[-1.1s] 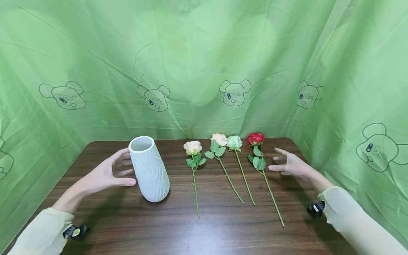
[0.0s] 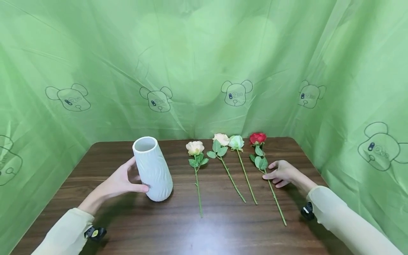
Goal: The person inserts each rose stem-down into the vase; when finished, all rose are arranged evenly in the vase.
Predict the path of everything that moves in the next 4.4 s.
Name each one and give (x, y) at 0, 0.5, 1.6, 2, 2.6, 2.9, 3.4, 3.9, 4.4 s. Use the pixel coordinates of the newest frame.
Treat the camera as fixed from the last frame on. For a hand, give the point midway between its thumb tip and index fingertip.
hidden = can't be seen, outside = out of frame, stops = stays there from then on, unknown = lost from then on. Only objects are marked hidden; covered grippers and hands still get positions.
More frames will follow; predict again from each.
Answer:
red rose: (265, 170) (266, 170) (267, 171) (268, 171) (268, 169) (268, 167) (264, 161) (256, 157) (248, 150)
right hand: (266, 174) (267, 175) (268, 176) (269, 175) (269, 172) (268, 169) (265, 165) (256, 160) (248, 156)

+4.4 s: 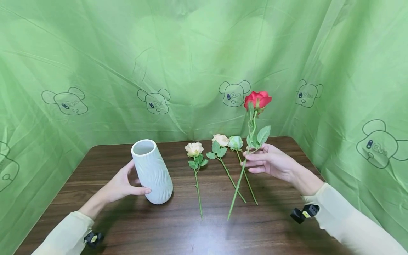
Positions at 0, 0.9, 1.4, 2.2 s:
red rose: (247, 151) (238, 136) (234, 119) (229, 119)
right hand: (247, 157) (235, 140) (223, 126) (212, 126)

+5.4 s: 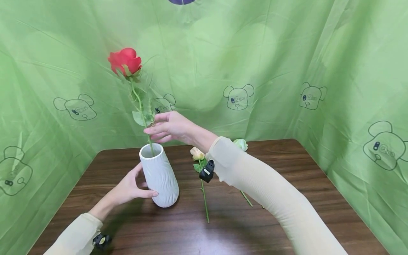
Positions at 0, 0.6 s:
red rose: (143, 119) (135, 125)

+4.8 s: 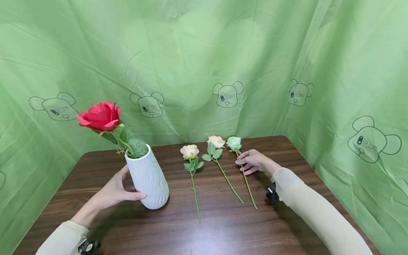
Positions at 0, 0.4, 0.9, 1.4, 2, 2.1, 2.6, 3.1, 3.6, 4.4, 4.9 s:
pale green rose: (243, 169) (248, 167) (250, 166) (245, 162) (240, 152) (239, 151) (232, 145) (230, 137) (224, 127) (203, 120) (187, 115)
right hand: (236, 162) (241, 158) (244, 157) (244, 153) (242, 146) (241, 145) (235, 139) (238, 133) (235, 125) (210, 118) (192, 112)

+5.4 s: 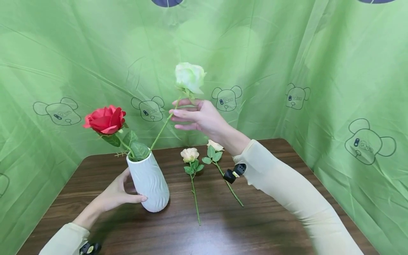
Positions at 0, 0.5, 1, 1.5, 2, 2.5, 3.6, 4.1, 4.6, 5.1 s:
pale green rose: (171, 115) (157, 114) (150, 123) (142, 132) (137, 139) (140, 148) stops
right hand: (172, 109) (156, 107) (147, 114) (138, 124) (134, 136) (148, 141) (218, 150) (221, 163) (219, 167) (217, 171)

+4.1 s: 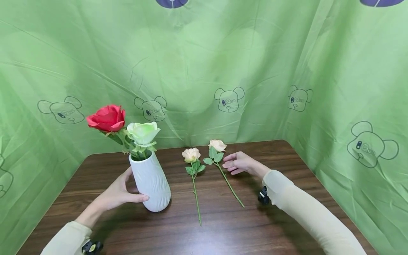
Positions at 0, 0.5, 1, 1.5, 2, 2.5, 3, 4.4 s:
peach rose with curved stem: (223, 172) (223, 172) (222, 172) (223, 171) (223, 172) (225, 169) (228, 164) (228, 150)
right hand: (223, 164) (220, 168) (218, 171) (219, 172) (219, 172) (221, 169) (224, 163) (225, 145)

